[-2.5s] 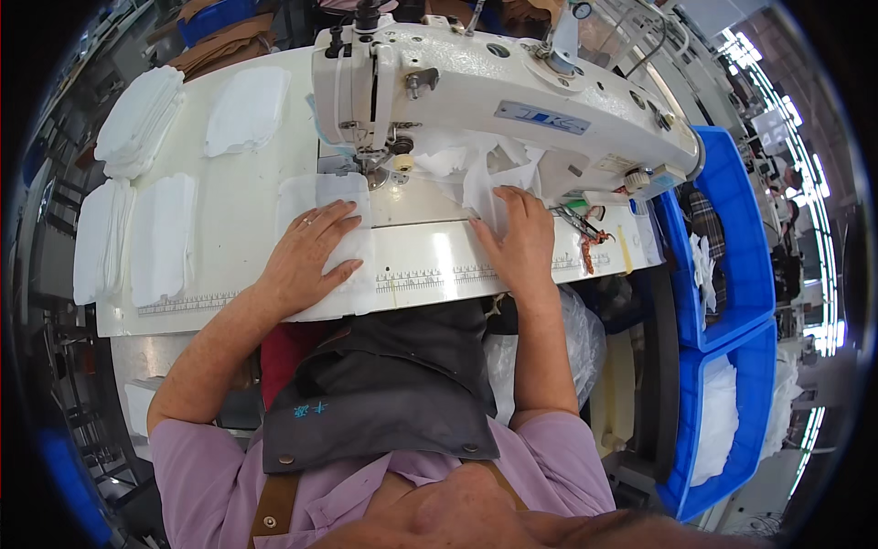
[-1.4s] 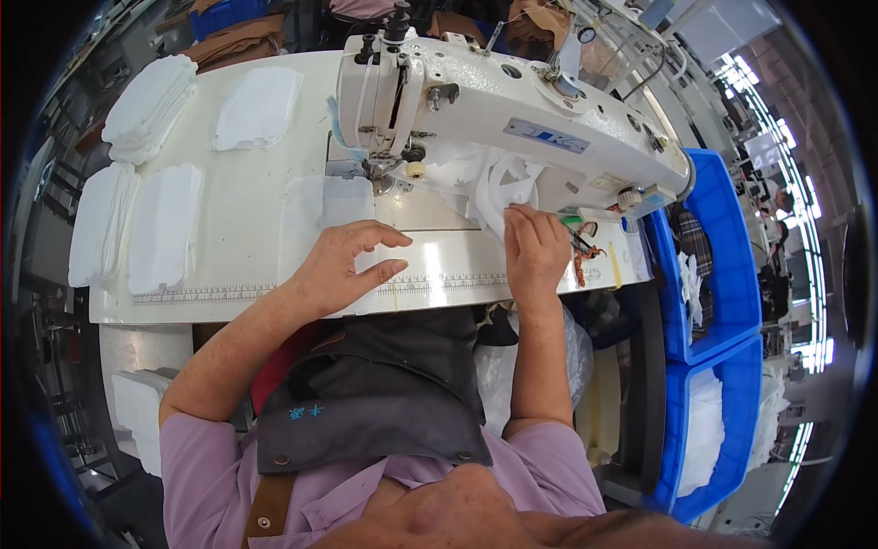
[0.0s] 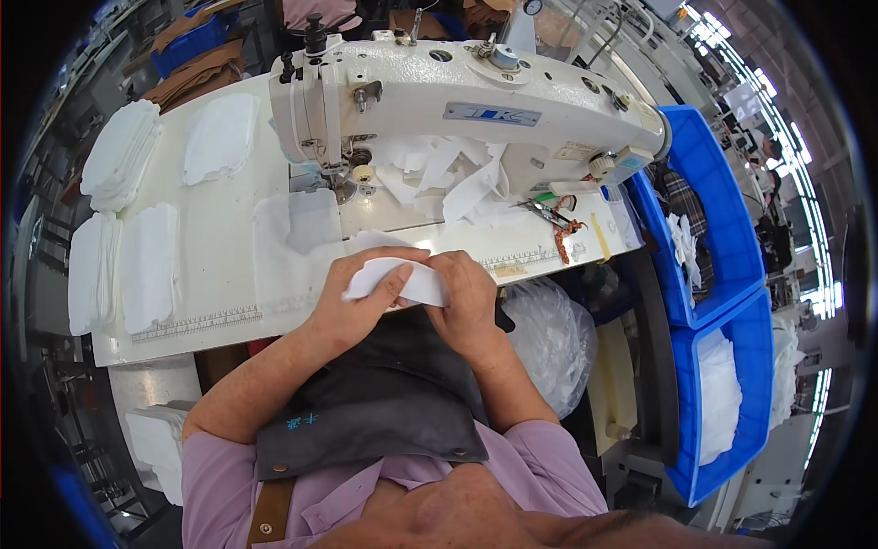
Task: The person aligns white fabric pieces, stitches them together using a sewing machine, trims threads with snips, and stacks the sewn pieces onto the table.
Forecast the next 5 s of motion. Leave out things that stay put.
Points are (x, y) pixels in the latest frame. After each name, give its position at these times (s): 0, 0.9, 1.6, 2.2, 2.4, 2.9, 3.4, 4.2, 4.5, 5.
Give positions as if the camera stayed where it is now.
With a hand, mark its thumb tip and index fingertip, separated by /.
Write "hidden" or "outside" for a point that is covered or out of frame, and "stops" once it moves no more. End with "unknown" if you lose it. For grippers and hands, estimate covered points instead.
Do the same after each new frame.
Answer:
white fabric strip: (401, 279) (708, 239) (681, 242) stops
white fabric strip: (390, 274) (366, 295) (381, 256) (373, 282) (378, 293) (341, 266) (335, 281) (323, 239) (327, 245) (329, 246)
white fabric strip: (392, 277) (362, 293) (379, 254) (377, 279) (402, 278) (492, 220) (468, 217) (447, 217) stops
left hand: (411, 279)/(419, 254) (351, 291)/(330, 273) (373, 262)/(379, 255) (343, 264)/(354, 232) (343, 262)/(352, 230) (332, 262)/(329, 235) (341, 291)/(332, 251) (319, 203)/(315, 202) (328, 207)/(327, 201) (329, 207)/(325, 202)
right hand: (428, 286)/(426, 261) (699, 247)/(711, 247) (405, 292)/(404, 277) (389, 278)/(382, 277) (408, 268)/(403, 265) (508, 226)/(503, 222) (453, 213)/(463, 184) (349, 281)/(325, 258) (351, 281)/(335, 260) (355, 280)/(338, 256)

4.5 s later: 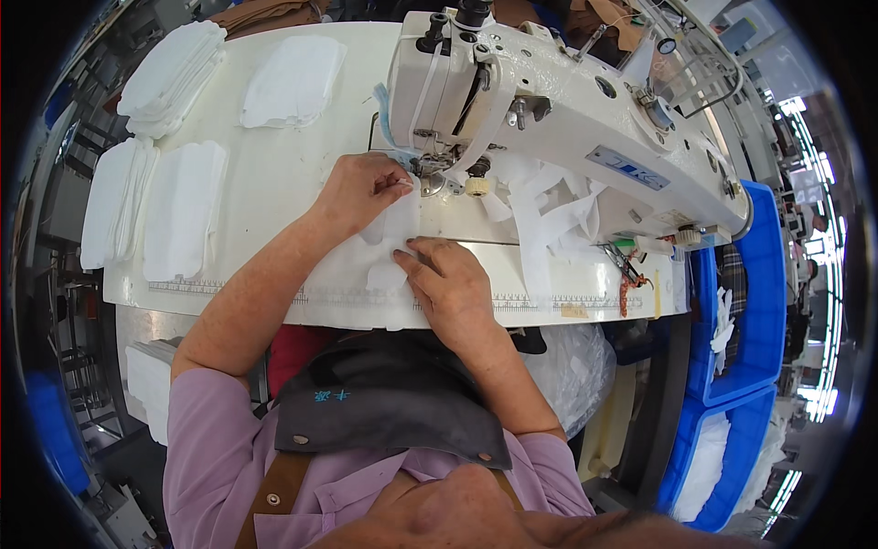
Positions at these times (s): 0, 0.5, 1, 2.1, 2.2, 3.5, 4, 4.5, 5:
sheer white fabric panel: (357, 253) (357, 253) (360, 254) (364, 232) (365, 232) (366, 221) (361, 213) (355, 160) (356, 138)
white fabric strip: (395, 233) (397, 235) (394, 235) (398, 219) (393, 216) (401, 222) (398, 213) (396, 158) (394, 140)
left hand: (404, 190)/(404, 182) (405, 190)/(401, 183) (404, 190)/(403, 173) (394, 229)/(402, 194) (394, 244)/(403, 206) (388, 300)/(400, 284) (395, 252)/(409, 217) (397, 231)/(411, 196) (348, 116)/(337, 98)
right hand: (414, 280)/(403, 255) (418, 280)/(407, 252) (417, 281)/(406, 253) (416, 262)/(407, 230) (416, 263)/(409, 229) (419, 312)/(420, 288) (419, 304)/(414, 283) (421, 246)/(422, 225) (421, 241)/(421, 207)

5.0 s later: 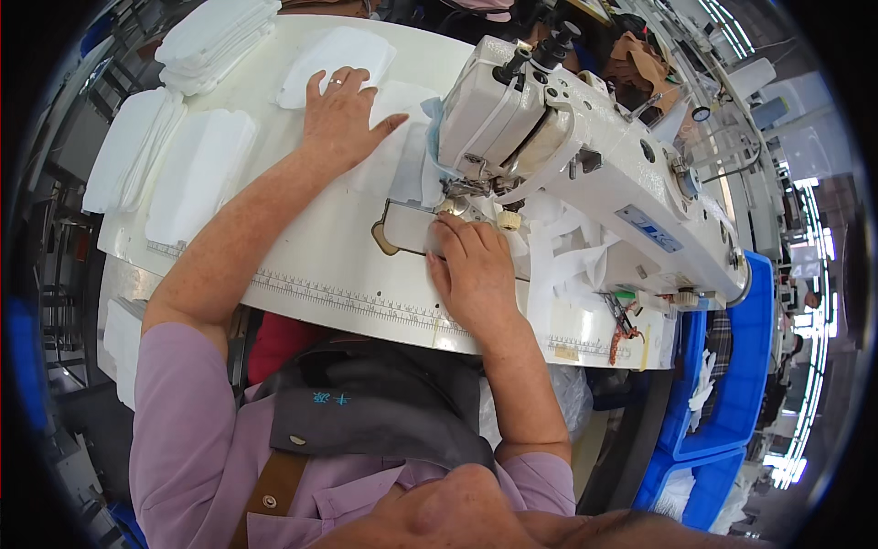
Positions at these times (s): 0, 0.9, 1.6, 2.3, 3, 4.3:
sheer white fabric panel: (388, 144) (332, 73) stops
white fabric strip: (424, 154) (363, 78) stops
sheer white fabric panel: (200, 177) (200, 177) (188, 182) (186, 181) (191, 179) (369, 232)
left hand: (385, 121)/(378, 100) (290, 61)/(275, 35) (220, 183)/(218, 177) (219, 183)/(218, 180) (212, 174)/(210, 173) (379, 284)/(393, 254)
right hand: (434, 260)/(441, 227) (441, 260)/(444, 229) (302, 276)/(284, 235) (230, 217)/(227, 174) (237, 185)/(246, 174) (511, 316)/(540, 299)

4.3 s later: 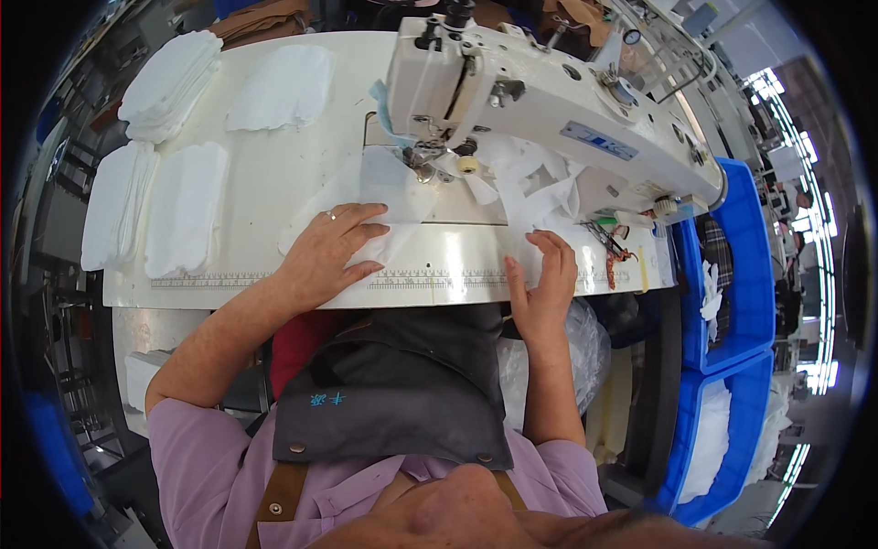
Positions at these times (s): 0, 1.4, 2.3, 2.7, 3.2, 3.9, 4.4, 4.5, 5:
white fabric strip: (520, 232) (386, 245) (384, 240) (384, 237) (389, 230) (394, 222) (395, 216) (394, 215) (399, 207)
sheer white fabric panel: (350, 214) (345, 254) (345, 254) (345, 254) (345, 254) (358, 223) (357, 219) (358, 217) (362, 212)
left hand: (372, 263)/(378, 232) (395, 206)/(393, 180) (393, 197)/(383, 192) (393, 196)/(383, 190) (393, 199)/(392, 183) (391, 197)/(402, 176) (390, 206)/(398, 179) (387, 242)/(396, 207) (386, 269)/(392, 259)
right hand: (501, 262)/(523, 238) (404, 288)/(392, 271) (400, 281)/(392, 256) (402, 280)/(393, 254) (403, 278)/(394, 256) (414, 249)/(404, 232) (414, 249)/(403, 228) (413, 251)/(403, 229) (415, 297)/(418, 269)

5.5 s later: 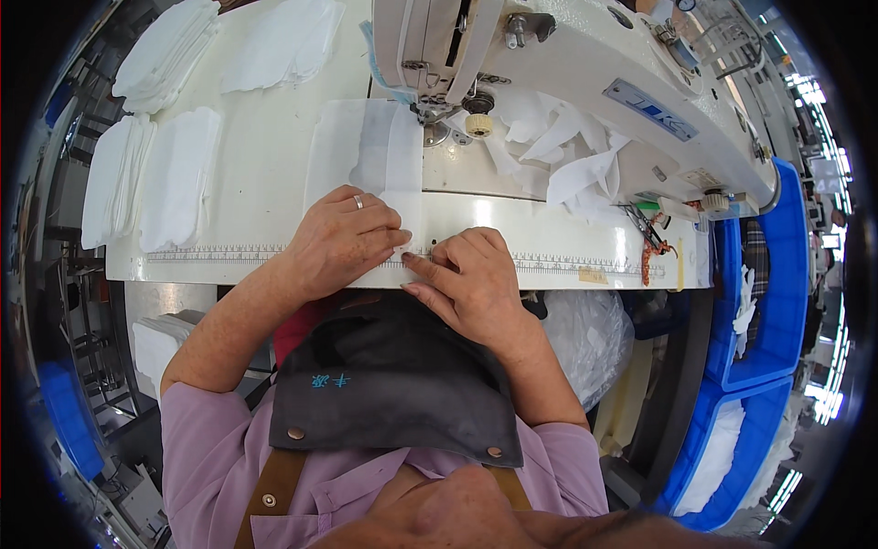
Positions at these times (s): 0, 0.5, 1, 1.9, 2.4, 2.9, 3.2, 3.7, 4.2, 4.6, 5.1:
white fabric strip: (403, 178) (403, 169) (400, 136) (389, 91) (387, 78) (394, 43) (404, 88) (357, 57) (392, 133) (341, 139) (334, 137)
sheer white fabric panel: (361, 176) (361, 165) (357, 132) (361, 98) (361, 80) (372, 60) (377, 93) (345, 72) (353, 113) (311, 159) (309, 169)
left hand: (385, 252)/(404, 236) (393, 231)/(405, 209) (400, 196)/(417, 168) (376, 75)/(369, 71) (317, 21)/(303, 26) (361, 23)/(360, 20) (339, 38)/(329, 27) (301, 8)/(298, 7) (408, 124)/(404, 79) (362, 173)/(335, 112) (395, 208)/(388, 140)
right hand: (414, 290)/(414, 259) (421, 256)/(419, 244) (428, 231)/(422, 209) (431, 188)/(426, 157) (433, 186)/(429, 159) (431, 185)/(425, 157) (433, 184)/(429, 156) (433, 184)/(428, 156) (430, 184)/(427, 157) (433, 182)/(430, 164) (598, 203)/(606, 197)

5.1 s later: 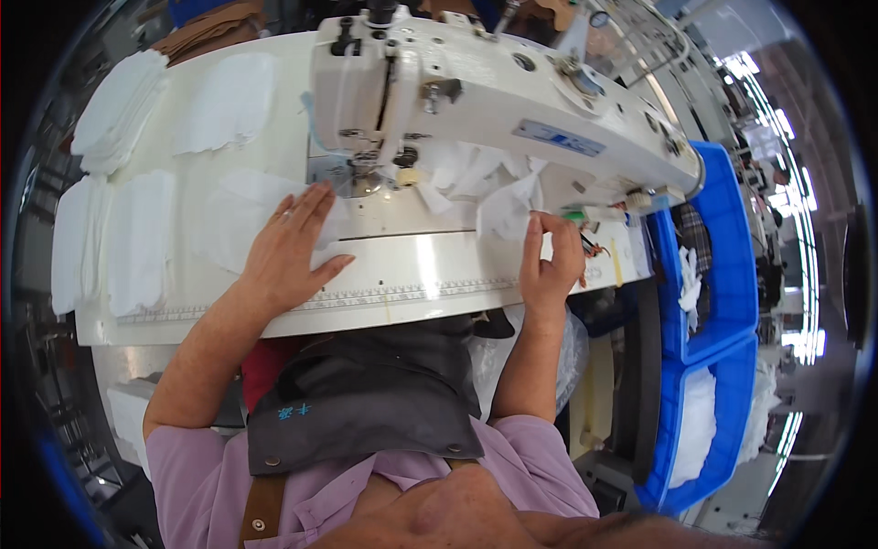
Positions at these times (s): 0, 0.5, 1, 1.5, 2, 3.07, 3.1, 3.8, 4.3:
white fabric strip: (281, 196) (282, 192) (282, 192) (282, 192) (289, 198) (231, 92) (230, 89) (259, 98) (237, 102)
sheer white fabric panel: (261, 226) (258, 222) (258, 222) (258, 222) (271, 222) (207, 111) (206, 109) (234, 108) (206, 116)
thread snips on an orange cord: (586, 243) (572, 237) (459, 268) (362, 193) (539, 259) (575, 254) stops
left hand: (342, 257)/(330, 193) (341, 253)/(331, 189) (351, 258)/(335, 200) (350, 253)/(340, 209) (251, 187)/(232, 183) (209, 82)/(219, 49) (211, 79)/(224, 45) (274, 83)/(256, 55) (170, 239)/(161, 230)
right hand: (526, 225)/(532, 218) (570, 244)/(580, 234) (475, 272)/(480, 267) (368, 208)/(374, 183) (528, 259)/(544, 239) (429, 270)/(430, 247) (429, 270)/(432, 248) (433, 268)/(433, 254) (349, 288)/(333, 269)

